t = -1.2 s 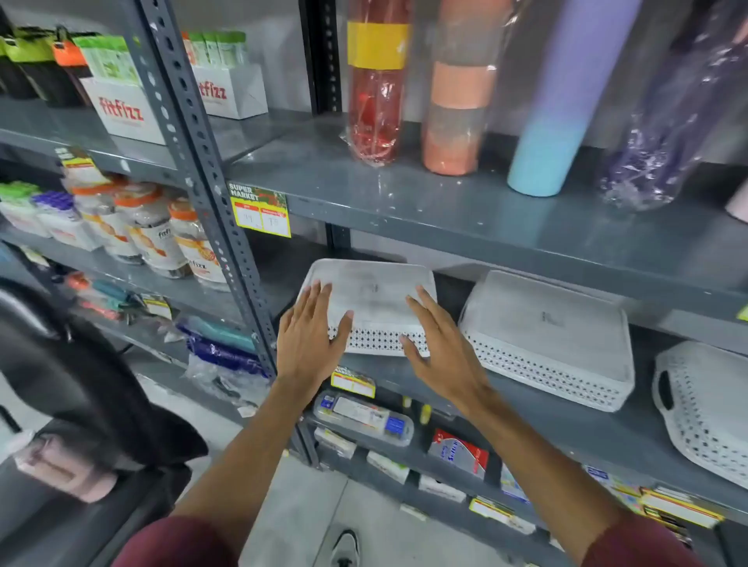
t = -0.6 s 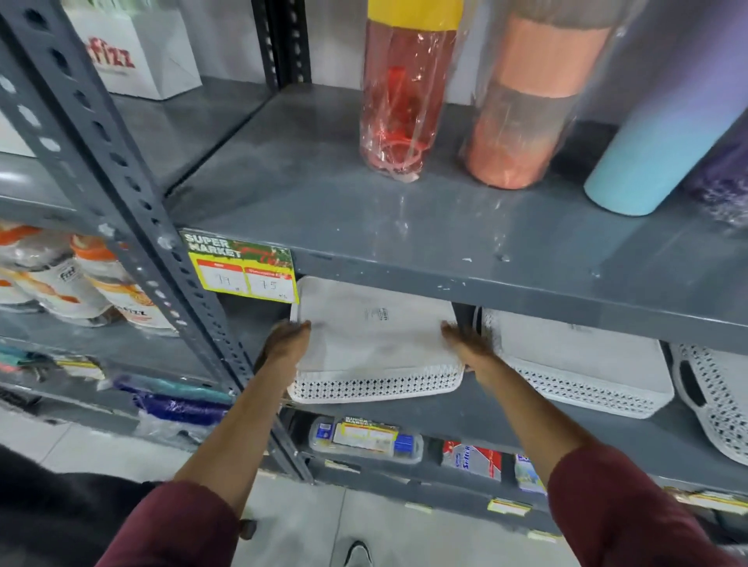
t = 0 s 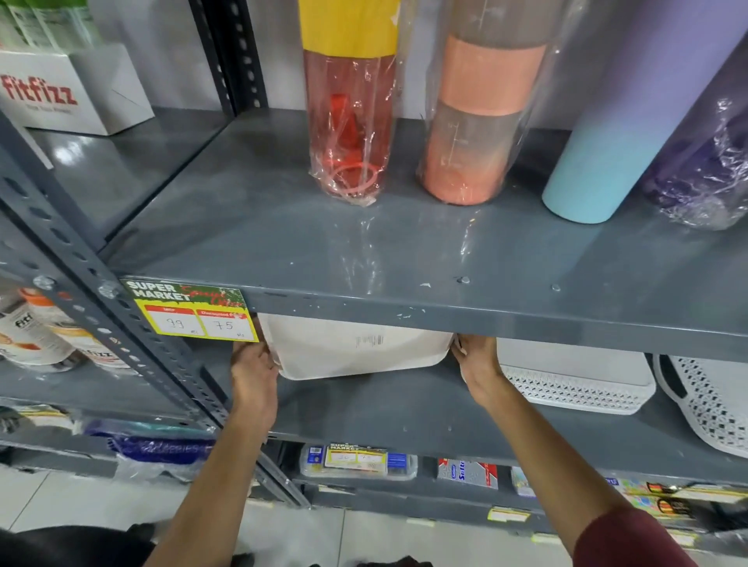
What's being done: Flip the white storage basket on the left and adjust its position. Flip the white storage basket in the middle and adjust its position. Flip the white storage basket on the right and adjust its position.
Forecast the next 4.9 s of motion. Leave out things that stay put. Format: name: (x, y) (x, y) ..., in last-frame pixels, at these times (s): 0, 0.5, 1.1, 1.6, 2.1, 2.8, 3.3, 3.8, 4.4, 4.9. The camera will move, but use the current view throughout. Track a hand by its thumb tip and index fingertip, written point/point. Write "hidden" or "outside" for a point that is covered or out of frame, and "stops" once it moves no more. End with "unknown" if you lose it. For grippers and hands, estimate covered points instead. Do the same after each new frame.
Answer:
white perforated storage basket: (354, 344) (357, 371) (351, 363) (311, 350) stops
white perforated storage basket: (569, 372) (569, 372) (569, 372) (561, 371) (562, 363) (563, 385) (580, 387) stops
white perforated storage basket: (709, 400) (709, 400) (709, 400) (709, 400) (709, 400) (709, 400) (709, 400) outside outside outside
left hand: (265, 344)/(271, 326) (275, 371)/(273, 363) (322, 331)/(300, 311) (517, 334)/(496, 317) (508, 353)/(485, 334) (485, 367)/(476, 343) (544, 346)/(525, 324) outside/(701, 380) (729, 376)/(691, 344) (707, 352)/(698, 347)
right hand: (468, 322)/(453, 313) (449, 362)/(451, 352) (510, 349)/(498, 349) (630, 361)/(648, 353) (634, 371)/(649, 360) (663, 373)/(647, 377) (720, 364)/(723, 346) outside outside outside

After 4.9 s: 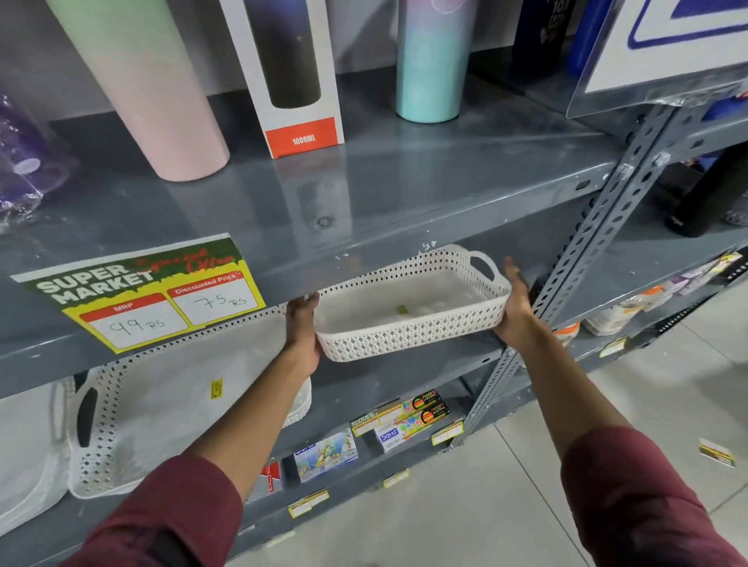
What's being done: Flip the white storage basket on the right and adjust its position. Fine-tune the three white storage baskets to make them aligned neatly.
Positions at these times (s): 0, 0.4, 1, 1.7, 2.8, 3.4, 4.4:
white perforated storage basket: (28, 456) (28, 456) (28, 456) outside outside outside outside
white perforated storage basket: (187, 400) (187, 400) (193, 397) (190, 401) (192, 379) (194, 396) (195, 394)
white perforated storage basket: (409, 305) (393, 309) (403, 309) (381, 316) (375, 308) (373, 316) (371, 320)
left hand: (317, 299)/(318, 295) (315, 322)/(311, 292) (143, 384)/(120, 365) (62, 430)/(67, 431) (66, 382)/(74, 390) (69, 426)/(80, 429) (58, 420)/(40, 421)
right hand: (498, 262)/(470, 282) (482, 288)/(480, 286) (286, 318)/(320, 302) (283, 336)/(296, 322) (281, 313)/(296, 309) (286, 333)/(293, 328) (276, 336)/(304, 311)

